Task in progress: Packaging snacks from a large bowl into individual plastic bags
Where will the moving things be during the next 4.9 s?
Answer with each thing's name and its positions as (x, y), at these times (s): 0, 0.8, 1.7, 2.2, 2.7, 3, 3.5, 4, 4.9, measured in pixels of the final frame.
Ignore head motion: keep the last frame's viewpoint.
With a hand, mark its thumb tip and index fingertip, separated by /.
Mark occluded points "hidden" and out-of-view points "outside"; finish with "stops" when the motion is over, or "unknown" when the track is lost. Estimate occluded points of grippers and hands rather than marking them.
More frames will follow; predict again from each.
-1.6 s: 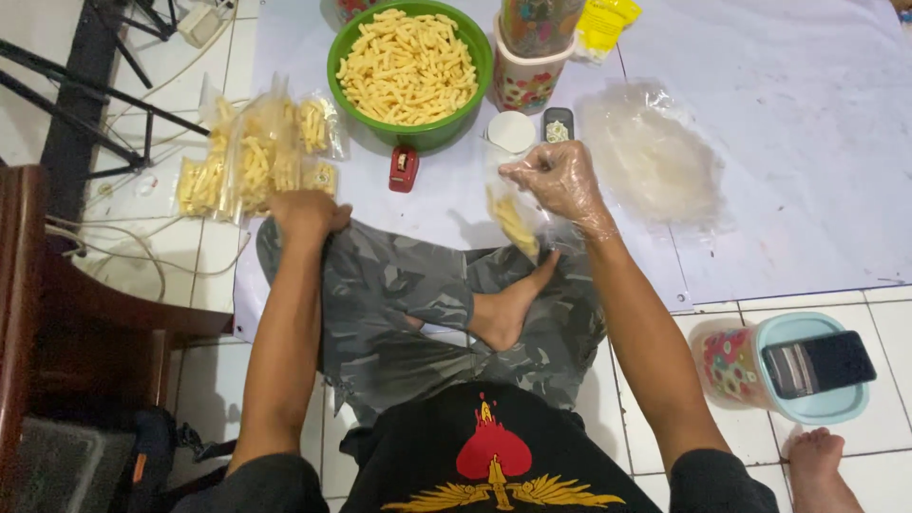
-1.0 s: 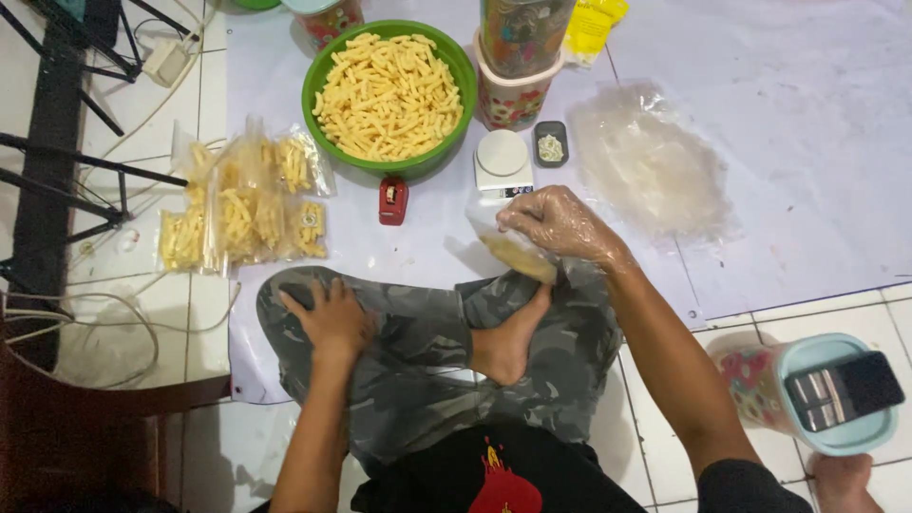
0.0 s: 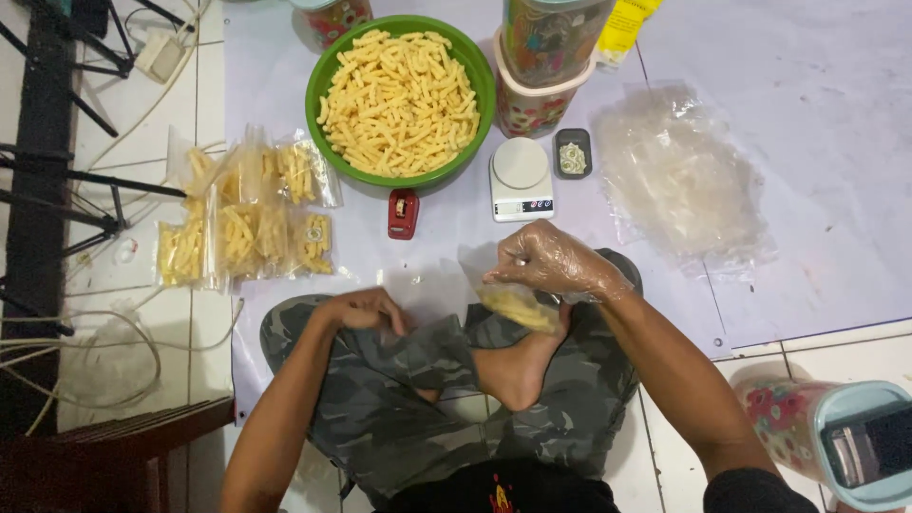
clear plastic bag of yellow snack sticks: (516, 301) (474, 276) (504, 289) (498, 278) (509, 277) (489, 264) (490, 296) (482, 283) (490, 252)
left hand: (398, 336)/(416, 318) (438, 240)/(434, 257) (491, 279)/(479, 285) (485, 254)/(480, 257) (490, 256)/(475, 242) (468, 258)/(465, 257) (458, 286)/(468, 279) (461, 267)/(467, 278) (465, 235)/(470, 237)
right hand: (492, 279)/(509, 280) (502, 247)/(505, 257) (518, 269)/(518, 283) (499, 257)/(499, 262) (503, 240)/(493, 239) (487, 250)/(482, 242) (544, 203)/(536, 203) (578, 173)/(579, 165) (595, 125)/(595, 168)

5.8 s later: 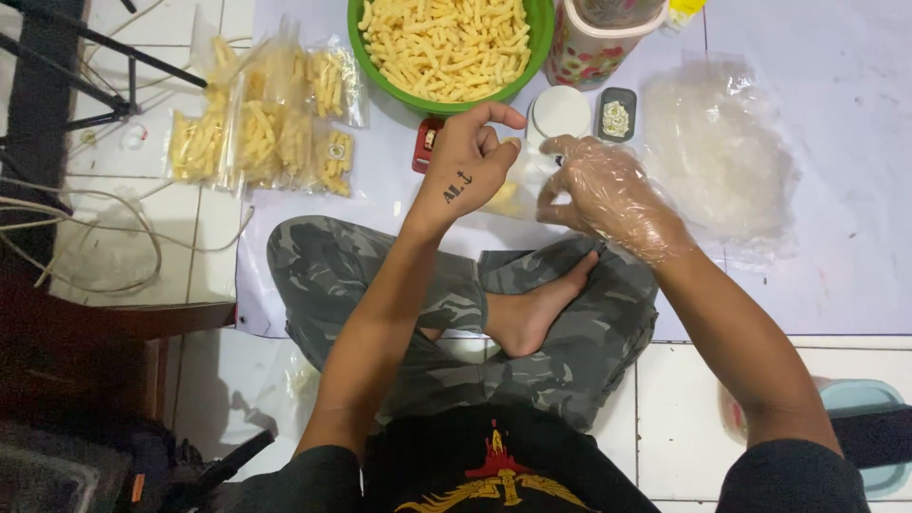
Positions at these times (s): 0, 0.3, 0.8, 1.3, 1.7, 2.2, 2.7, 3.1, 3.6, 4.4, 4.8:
clear plastic bag of yellow snack sticks: (519, 185) (522, 172) (526, 214) (525, 229) (567, 115) (562, 116) (562, 116) (561, 144) (529, 227) (529, 173) (531, 177)
left hand: (511, 148)/(521, 131) (503, 150)/(518, 124) (486, 207)/(489, 187) (493, 217)/(495, 214) (536, 126)/(543, 118) (546, 159)/(544, 151) (543, 160)/(521, 141) (488, 160)/(482, 153) (511, 188)/(545, 205) (495, 183)/(505, 146) (498, 183)/(513, 155)
right hand: (536, 215)/(549, 210) (553, 160)/(533, 155) (567, 206)/(553, 186) (559, 227)/(566, 237) (609, 136)/(604, 118) (579, 178)/(579, 160) (572, 185)/(576, 163) (574, 173)/(573, 150) (561, 191)/(559, 190) (641, 147)/(703, 102) (594, 160)/(623, 135)

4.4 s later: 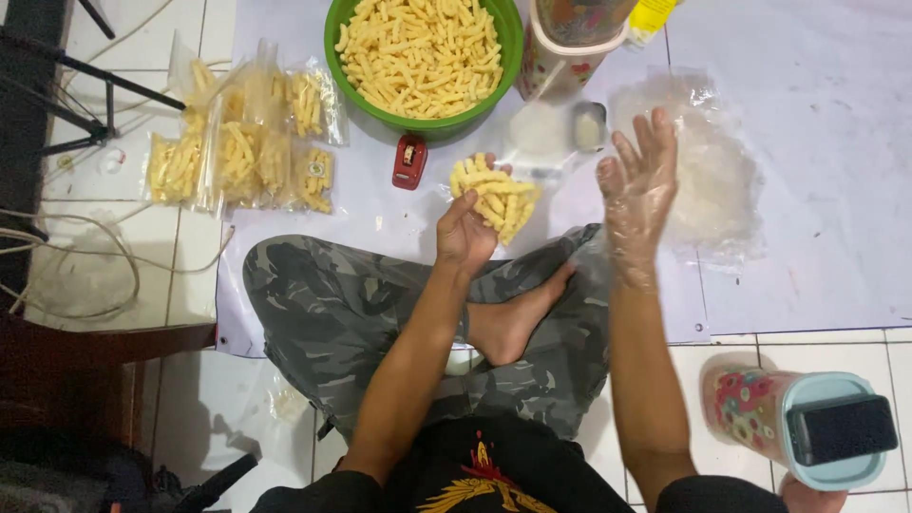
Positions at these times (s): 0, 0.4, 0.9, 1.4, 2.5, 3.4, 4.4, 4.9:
clear plastic bag of yellow snack sticks: (506, 182) (507, 187) (509, 183) (524, 197) (500, 214) (466, 229) (456, 208) (466, 207)
left hand: (473, 193)/(481, 157) (476, 193)/(489, 165) (495, 211)/(469, 187) (473, 184)/(491, 188) (472, 209)/(493, 212) (434, 199)/(441, 205) (420, 201)/(433, 210) (417, 186)/(437, 190)
right hand: (605, 153)/(662, 110) (564, 167)/(591, 144) (565, 164)/(558, 164) (582, 175)/(573, 187) (513, 176)/(514, 183) (502, 218)/(520, 212) (491, 233)/(494, 135) (523, 171)/(516, 163)

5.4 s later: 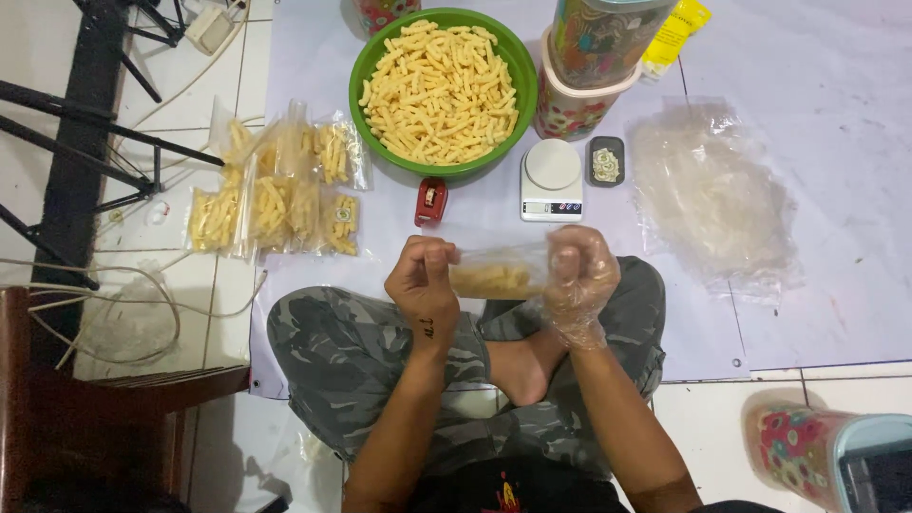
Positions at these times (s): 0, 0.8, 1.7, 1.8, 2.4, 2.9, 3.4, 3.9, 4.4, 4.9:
clear plastic bag of yellow snack sticks: (497, 271) (585, 255) (684, 254) (682, 262) (603, 234) (503, 237) (490, 234) (521, 226) stops
left hand: (436, 242)/(457, 250) (330, 304)/(283, 286) (212, 476)/(238, 358) (183, 453)/(234, 345) (337, 370)/(310, 323) (470, 208)/(471, 178) (444, 192)/(461, 190) (483, 194)/(498, 187) (483, 192)/(494, 182) (480, 202)/(489, 193)
right hand: (569, 244)/(549, 245) (636, 226)/(608, 220) (847, 235)/(797, 217) (823, 227)/(772, 213) (726, 170)/(683, 178) (587, 177)/(548, 184) (537, 225)/(540, 208) (492, 274)/(496, 239) (587, 189)/(578, 180) (574, 205)/(569, 193)

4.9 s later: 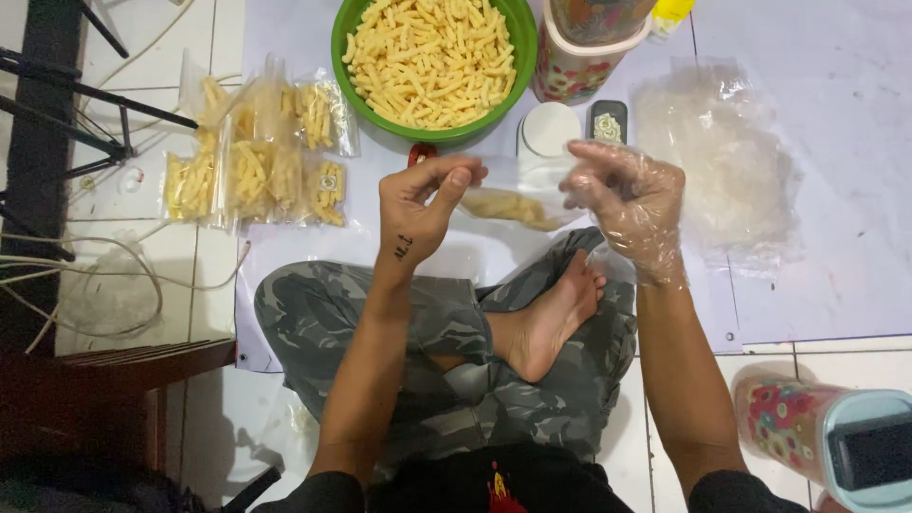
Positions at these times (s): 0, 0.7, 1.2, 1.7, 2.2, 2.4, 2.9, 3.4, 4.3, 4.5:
clear plastic bag of yellow snack sticks: (516, 197) (502, 210) (524, 227) (522, 221) (490, 218) (497, 224) (493, 217) (497, 202) (493, 219) (502, 224)
left hand: (471, 171)/(481, 161) (452, 175)/(470, 179) (476, 205)/(476, 168) (476, 202)/(479, 189) (461, 189)/(470, 179) (456, 189)/(468, 176) (445, 193)/(464, 188) (458, 187)/(464, 178) (455, 195)/(463, 172) (478, 212)/(477, 176)
right hand: (573, 174)/(568, 161) (569, 184)/(564, 182) (582, 183)/(572, 171) (574, 195)/(567, 173) (559, 204)/(556, 167) (567, 196)/(562, 184) (557, 204)/(552, 188) (554, 169)/(551, 164) (548, 188)/(548, 181) (539, 193)/(544, 189)

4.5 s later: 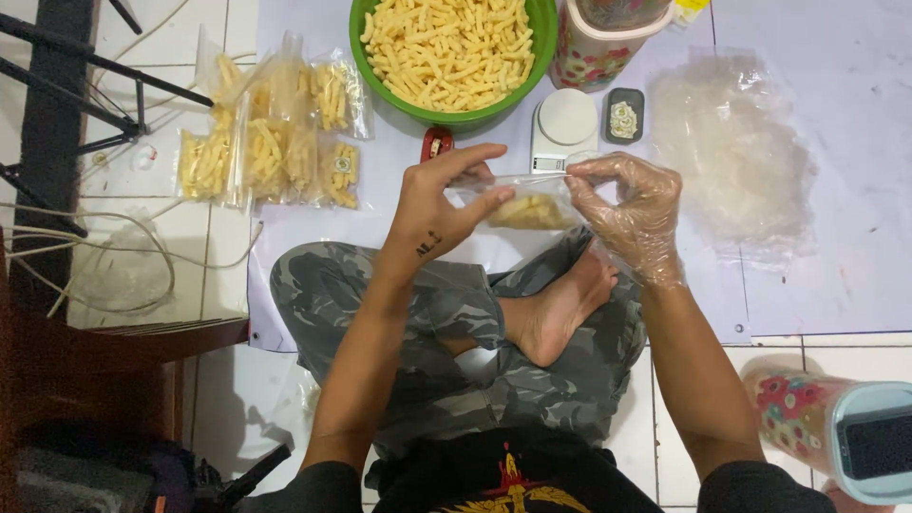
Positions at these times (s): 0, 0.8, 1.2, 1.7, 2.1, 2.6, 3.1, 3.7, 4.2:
clear plastic bag of yellow snack sticks: (527, 205) (515, 208) (519, 192) (520, 193) (517, 194) (514, 188) (517, 183) (513, 185) (540, 188)
left hand: (503, 192)/(504, 155) (472, 182)/(494, 171) (482, 162)/(488, 159) (481, 169)/(491, 151) (472, 153)/(487, 150) (479, 160)/(485, 141) (470, 155)/(492, 153) (473, 170)/(489, 135) (530, 153)/(532, 157)
right hand: (565, 175)/(571, 171) (573, 189)/(574, 173) (577, 173)/(579, 161) (579, 178)/(585, 157) (576, 159)/(576, 150) (570, 169)/(577, 150) (576, 163)/(575, 161) (539, 172)/(530, 159) (575, 176)/(563, 168)

